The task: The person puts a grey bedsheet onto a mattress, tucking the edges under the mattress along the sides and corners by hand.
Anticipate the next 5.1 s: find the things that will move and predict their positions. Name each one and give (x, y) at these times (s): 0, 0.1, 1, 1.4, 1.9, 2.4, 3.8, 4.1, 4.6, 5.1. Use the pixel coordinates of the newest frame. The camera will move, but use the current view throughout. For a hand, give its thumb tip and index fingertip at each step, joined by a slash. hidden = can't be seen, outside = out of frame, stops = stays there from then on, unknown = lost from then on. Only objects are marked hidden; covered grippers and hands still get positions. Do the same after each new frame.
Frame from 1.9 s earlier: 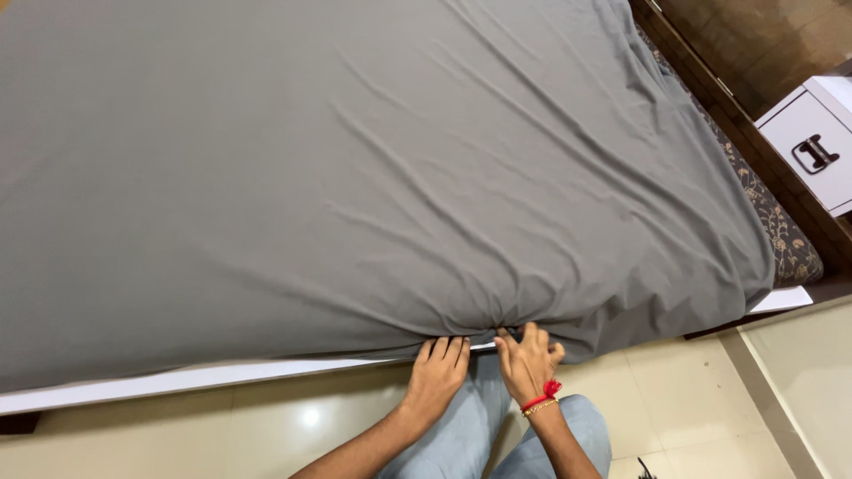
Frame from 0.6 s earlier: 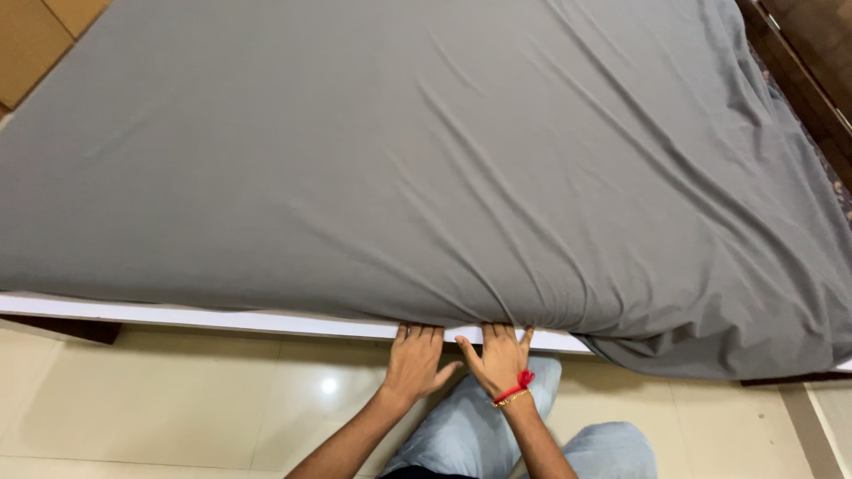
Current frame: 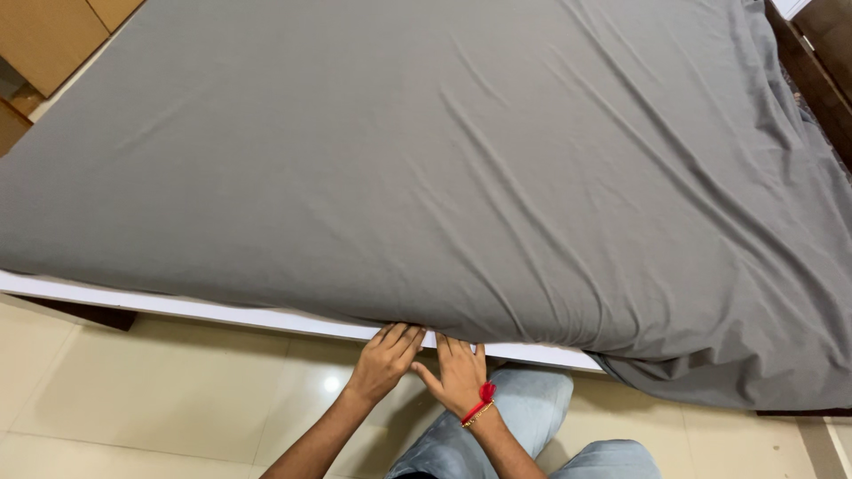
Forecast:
grey bedsheet: (453, 149) (450, 148) (457, 148) (454, 151) (440, 152) (444, 141) (495, 116) (495, 112) (524, 125) (566, 144)
left hand: (418, 350)/(422, 325) (424, 348)/(422, 323) (433, 358)/(439, 324) (433, 367)/(433, 324) (370, 360)/(363, 321) (388, 323)/(379, 316) (583, 272)/(582, 223) (582, 271)/(583, 222) (582, 273)/(584, 223) (660, 296)/(642, 243)
right hand: (416, 364)/(441, 325) (422, 358)/(438, 329) (439, 355)/(454, 326) (463, 364)/(484, 333) (385, 385)/(394, 330) (400, 340)/(405, 317) (704, 270)/(728, 280) (718, 267)/(727, 277) (773, 316)/(787, 309) (821, 326)/(827, 333)

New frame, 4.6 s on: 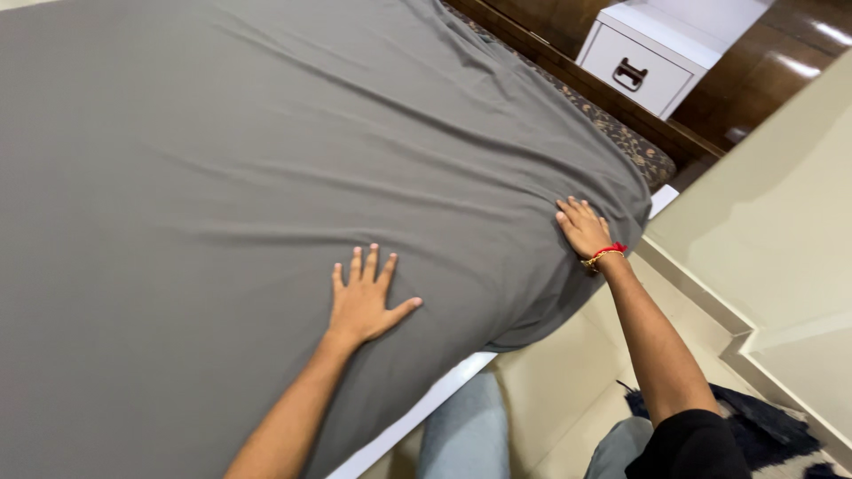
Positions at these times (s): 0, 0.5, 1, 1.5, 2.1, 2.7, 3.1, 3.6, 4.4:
grey bedsheet: (266, 200) (320, 193) (374, 192) (350, 207) (369, 193) (378, 187) (363, 168) (406, 172) (394, 194)
left hand: (418, 301)/(388, 252) (486, 267)/(444, 230) (526, 235)/(494, 206) (515, 236)/(487, 210) (513, 236)/(488, 208) (559, 192)/(529, 188) (544, 188)/(538, 183) (561, 187)/(552, 189) (542, 179)/(533, 175)
right hand: (560, 213)/(564, 198) (587, 195)/(593, 196) (559, 221)/(541, 207) (545, 179)/(546, 175) (633, 160)/(641, 161) (570, 206)/(558, 203) (549, 167)/(541, 177) (689, 158)/(672, 159) (581, 172)/(572, 166)

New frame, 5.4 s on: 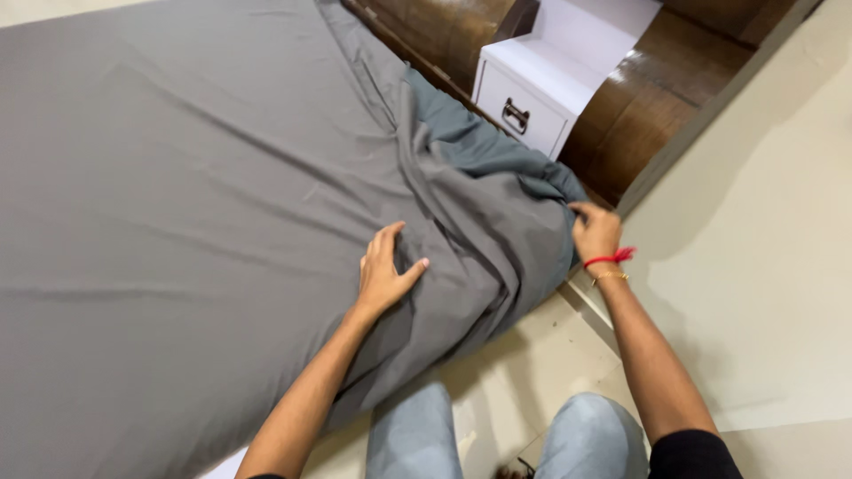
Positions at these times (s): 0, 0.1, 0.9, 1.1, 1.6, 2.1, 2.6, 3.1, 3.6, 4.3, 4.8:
grey bedsheet: (233, 220) (244, 220) (285, 199) (295, 192) (312, 176) (316, 177) (316, 172) (319, 169) (315, 174) (272, 224) (206, 263)
left hand: (426, 261)/(399, 221) (446, 261)/(429, 217) (541, 252)/(543, 208) (541, 249)/(556, 205) (545, 243)/(562, 206) (548, 240)/(557, 209) (563, 233)/(567, 205) (560, 229)/(567, 202) (553, 247)/(557, 219) (463, 297)/(467, 270) (397, 367)/(398, 348)
right hand: (572, 211)/(566, 204) (563, 222)/(562, 216) (571, 231)/(578, 226) (569, 231)/(572, 213) (554, 249)/(565, 225) (555, 245)/(563, 234) (560, 244)/(567, 226) (569, 226)/(552, 222) (563, 229)/(552, 233) (506, 309)/(500, 286) (521, 284)/(515, 283)

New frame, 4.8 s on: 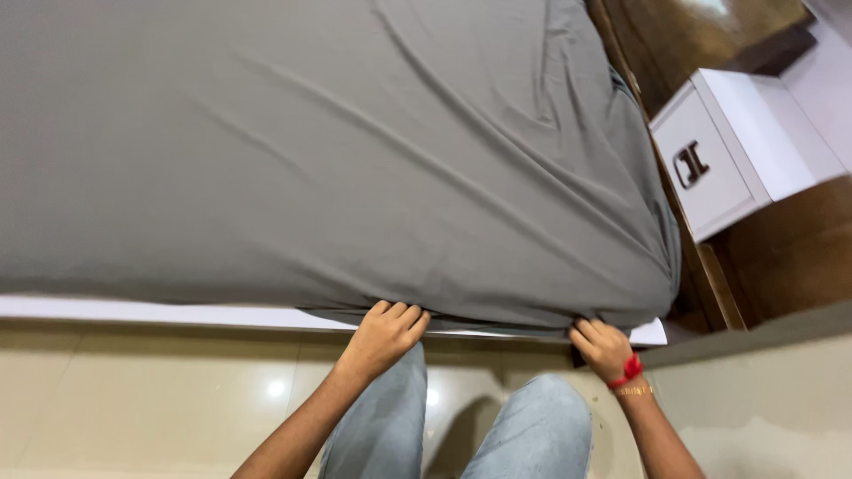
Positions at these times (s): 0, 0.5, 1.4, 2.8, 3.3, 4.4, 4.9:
grey bedsheet: (319, 146) (307, 139) (272, 145) (299, 146) (322, 143) (374, 142) (392, 138)
left hand: (411, 327)/(423, 312) (399, 334)/(404, 311) (343, 321)/(342, 316) (402, 353)/(407, 323) (439, 345)/(451, 314) (533, 343)/(548, 320) (535, 343)/(557, 318)
right hand: (580, 337)/(574, 332) (539, 347)/(567, 326) (399, 322)/(394, 313) (465, 355)/(495, 329) (480, 330)/(509, 314) (558, 327)/(579, 320) (589, 337)/(615, 320)

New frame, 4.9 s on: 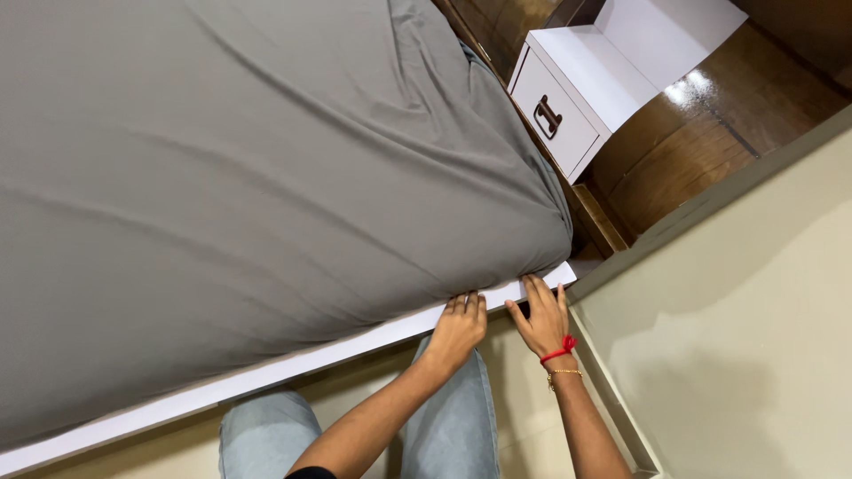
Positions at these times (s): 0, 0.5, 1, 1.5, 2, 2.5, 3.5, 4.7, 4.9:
grey bedsheet: (253, 173) (254, 171) (250, 178) (174, 189) (75, 209) (59, 220) (27, 240) (66, 225) (54, 216)
left hand: (464, 325)/(476, 294) (458, 313)/(465, 294) (434, 312)/(450, 255) (346, 284)/(332, 248) (246, 371)/(214, 301) (237, 374)/(229, 317) (51, 379)/(3, 336) (93, 444)/(83, 422) (100, 446)/(79, 425)
right hand: (507, 301)/(525, 276) (506, 289)/(523, 271) (517, 295)/(533, 274) (423, 285)/(423, 246) (361, 305)/(362, 245) (255, 363)/(249, 290) (202, 389)/(150, 331) (132, 467)/(130, 410) (142, 404)/(131, 352)

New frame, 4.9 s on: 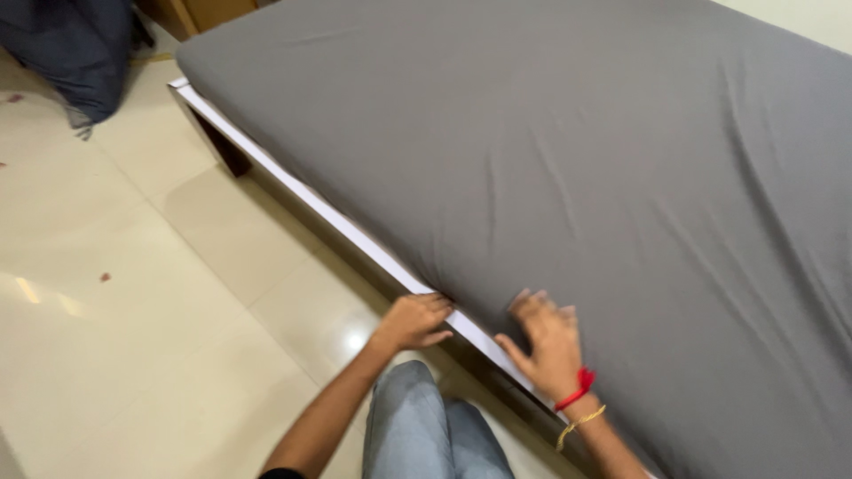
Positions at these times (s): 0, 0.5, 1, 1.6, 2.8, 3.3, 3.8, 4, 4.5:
grey bedsheet: (575, 200) (563, 166) (510, 97) (441, 56) (420, 46) (483, 94) (561, 129) (600, 136) (658, 145)
left hand: (443, 329)/(446, 306) (429, 214)/(415, 185) (351, 168)/(334, 148) (282, 123)/(260, 107) (246, 98)/(226, 83) (370, 119)/(351, 94) (512, 183)/(502, 150) (587, 210)/(585, 176) (669, 247)/(676, 214)
right hand: (495, 341)/(514, 304) (468, 249)/(490, 206) (464, 222)/(471, 176) (373, 162)/(380, 128) (256, 93)/(249, 72) (442, 186)/(458, 157) (555, 228)/(579, 201) (646, 258)/(669, 237) (704, 350)/(732, 331)

